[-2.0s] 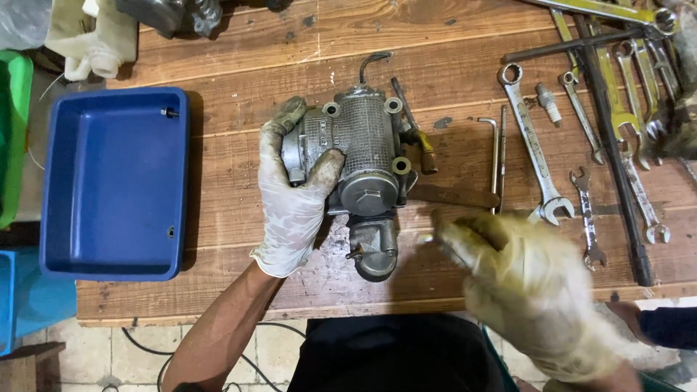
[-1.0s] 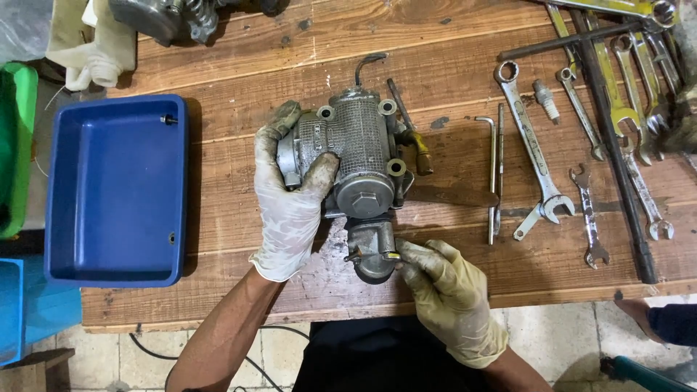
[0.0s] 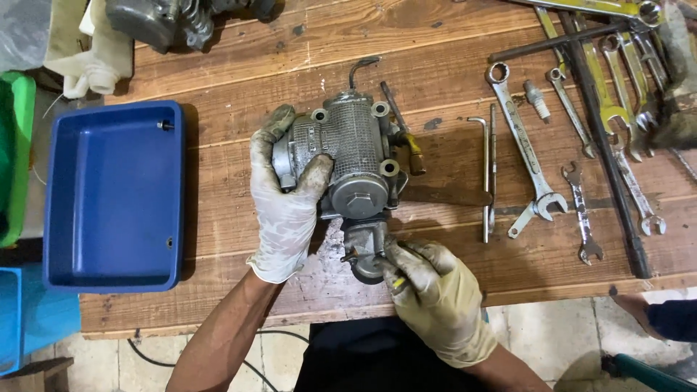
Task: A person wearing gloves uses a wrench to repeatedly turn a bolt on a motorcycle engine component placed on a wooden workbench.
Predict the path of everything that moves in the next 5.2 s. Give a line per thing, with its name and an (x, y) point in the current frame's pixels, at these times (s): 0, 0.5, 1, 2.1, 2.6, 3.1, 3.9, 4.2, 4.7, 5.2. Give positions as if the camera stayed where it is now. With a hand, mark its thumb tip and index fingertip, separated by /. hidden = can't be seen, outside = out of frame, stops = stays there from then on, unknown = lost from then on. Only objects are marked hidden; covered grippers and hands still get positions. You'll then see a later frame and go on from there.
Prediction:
small combination wrench: (399, 283) (428, 258) (529, 185) (394, 260) (392, 255) (422, 238) (393, 258) (406, 270) (410, 261) (386, 277)
right hand: (391, 270)/(401, 252) (409, 274)/(431, 240) (529, 174)/(532, 157) (396, 275)/(404, 260) (416, 267)/(403, 249) (446, 245)/(436, 226) (396, 275)/(397, 260) (427, 282)/(414, 258) (415, 276)/(414, 262) (393, 278)/(393, 271)

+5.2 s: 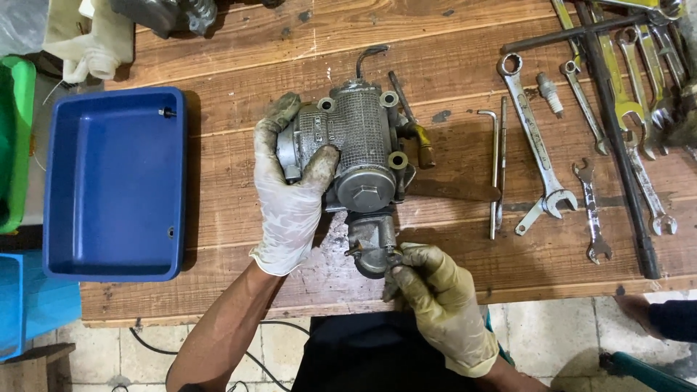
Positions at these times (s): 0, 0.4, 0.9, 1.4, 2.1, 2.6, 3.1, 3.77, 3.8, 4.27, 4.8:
small combination wrench: (392, 272) (398, 251) (484, 220) (425, 233) (401, 253) (393, 249) (408, 251) (398, 252) (398, 252) (428, 242) (408, 255)
right hand: (399, 272)/(399, 266) (403, 268)/(403, 253) (428, 201)/(438, 200) (452, 264)/(439, 219) (404, 267)/(408, 251) (418, 237)/(441, 257) (452, 267)/(444, 250) (403, 265)/(411, 251) (404, 264)/(411, 250) (392, 257)/(418, 289) (418, 269)/(429, 251)

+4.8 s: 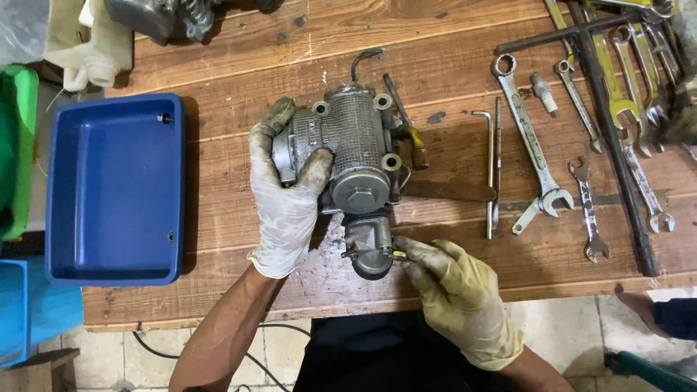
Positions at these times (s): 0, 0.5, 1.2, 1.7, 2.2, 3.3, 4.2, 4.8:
small combination wrench: (401, 255) (393, 252) (405, 230) (397, 255) (390, 253) (392, 256) (412, 245) (393, 255)
right hand: (411, 269)/(421, 251) (402, 266)/(407, 250) (429, 244)/(412, 217) (406, 265)/(407, 248) (416, 263)/(403, 247) (407, 267)/(408, 249) (447, 241)/(422, 211) (407, 267)/(412, 251)

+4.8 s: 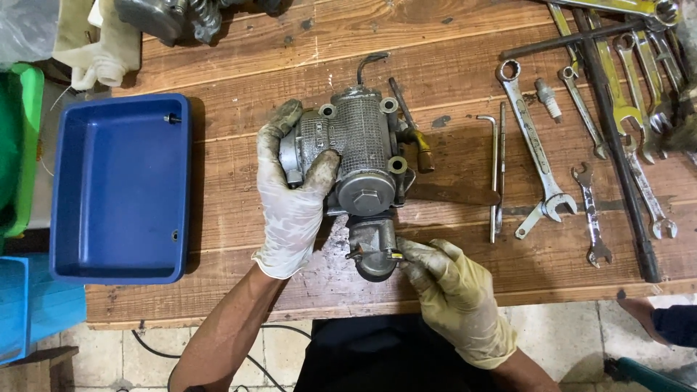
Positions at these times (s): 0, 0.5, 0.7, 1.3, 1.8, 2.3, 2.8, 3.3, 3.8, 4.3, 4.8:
small combination wrench: (399, 256) (483, 230) (424, 243) (406, 257) (397, 254) (399, 256) (401, 257) (396, 255) (395, 254) (394, 254) (403, 227)
left hand: (333, 156)/(295, 112) (332, 155)/(296, 113) (330, 156)/(292, 113) (335, 156)/(298, 112) (334, 155)/(298, 110) (336, 155)/(296, 111) (334, 156)/(299, 111) (335, 155)/(298, 111) (334, 155)/(296, 111) (335, 150)/(299, 118) (323, 147)/(276, 129)
right hand: (412, 268)/(417, 252) (395, 255)/(416, 248) (387, 267)/(411, 251) (421, 268)/(424, 251) (423, 259)/(408, 243) (507, 267)/(478, 259) (416, 271)/(420, 250) (414, 257)/(423, 260) (439, 250)/(412, 210) (391, 263)/(405, 245) (414, 246)/(421, 220)

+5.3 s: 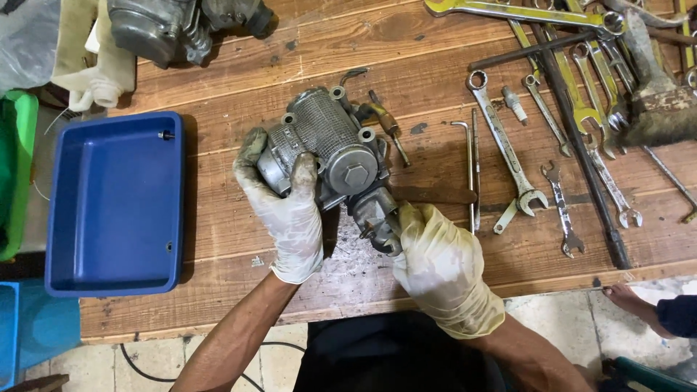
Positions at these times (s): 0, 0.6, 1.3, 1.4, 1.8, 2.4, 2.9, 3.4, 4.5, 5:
small combination wrench: (395, 218) (421, 219) (410, 251) (409, 253) (400, 259) (404, 219) (405, 217) (440, 180) (402, 258) (404, 231)
right hand: (403, 250)/(408, 206) (425, 236)/(423, 192) (404, 239)/(402, 230) (404, 239)/(402, 233) (401, 238)/(397, 233) (409, 228)/(406, 213) (426, 228)/(408, 207) (448, 198)/(465, 189) (402, 241)/(398, 231) (404, 236)/(404, 219)

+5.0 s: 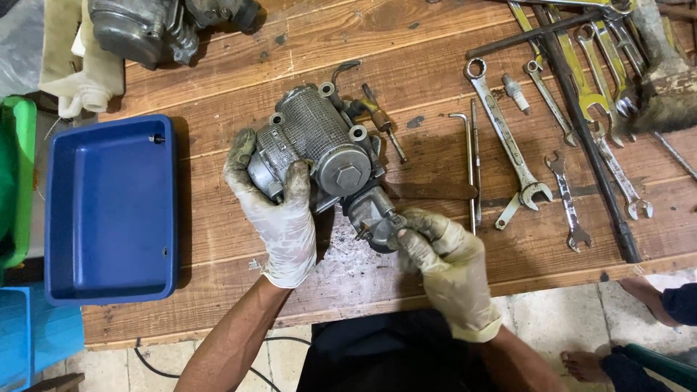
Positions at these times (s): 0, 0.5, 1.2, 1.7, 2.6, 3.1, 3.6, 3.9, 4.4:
small combination wrench: (401, 231) (542, 156) (395, 214) stops
right hand: (401, 236)/(400, 218) (440, 199)/(431, 200) (417, 243)/(400, 209) (410, 239)/(407, 213) (403, 250)/(404, 214) (404, 230)/(400, 220) (394, 228)/(386, 229) (395, 261)/(402, 228) (403, 252)/(404, 223)

